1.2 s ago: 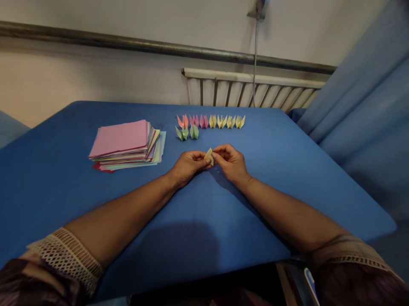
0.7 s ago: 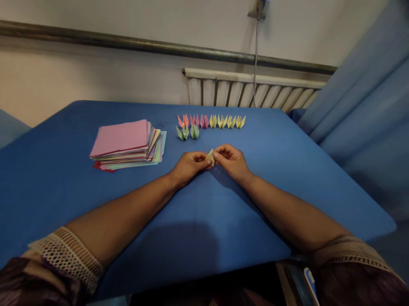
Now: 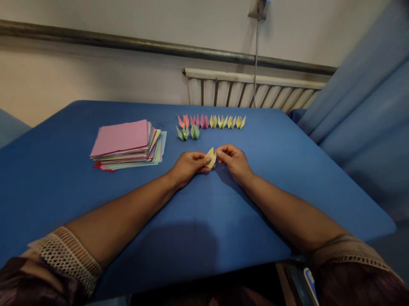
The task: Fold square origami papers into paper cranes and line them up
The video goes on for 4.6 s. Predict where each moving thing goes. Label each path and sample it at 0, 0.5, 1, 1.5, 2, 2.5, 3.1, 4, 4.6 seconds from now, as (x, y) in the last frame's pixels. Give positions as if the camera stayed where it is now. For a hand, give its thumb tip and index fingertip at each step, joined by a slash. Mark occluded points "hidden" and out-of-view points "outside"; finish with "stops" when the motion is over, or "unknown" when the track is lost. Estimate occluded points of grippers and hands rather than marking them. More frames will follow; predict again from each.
pale yellow origami crane: (211, 159) (210, 158) (210, 158) (211, 157) (206, 152) (206, 152) (212, 154) stops
left hand: (215, 159)/(213, 161) (215, 159)/(211, 161) (216, 162)/(210, 163) (217, 160)/(212, 163) (210, 156)/(208, 158) (211, 156)/(208, 160) (208, 150)/(205, 147) (210, 158)/(208, 156) (208, 152)/(204, 156)
right hand: (216, 150)/(218, 154) (212, 152)/(216, 156) (213, 151)/(216, 155) (215, 149)/(218, 153) (202, 160)/(209, 165) (202, 164)/(203, 164) (205, 163)/(205, 168) (205, 165)/(206, 171) (206, 163)/(207, 165)

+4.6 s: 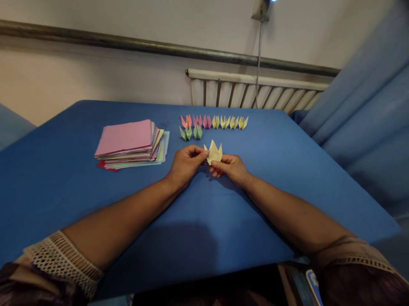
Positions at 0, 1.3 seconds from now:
left hand: (212, 152)/(207, 156) (219, 159)/(214, 161)

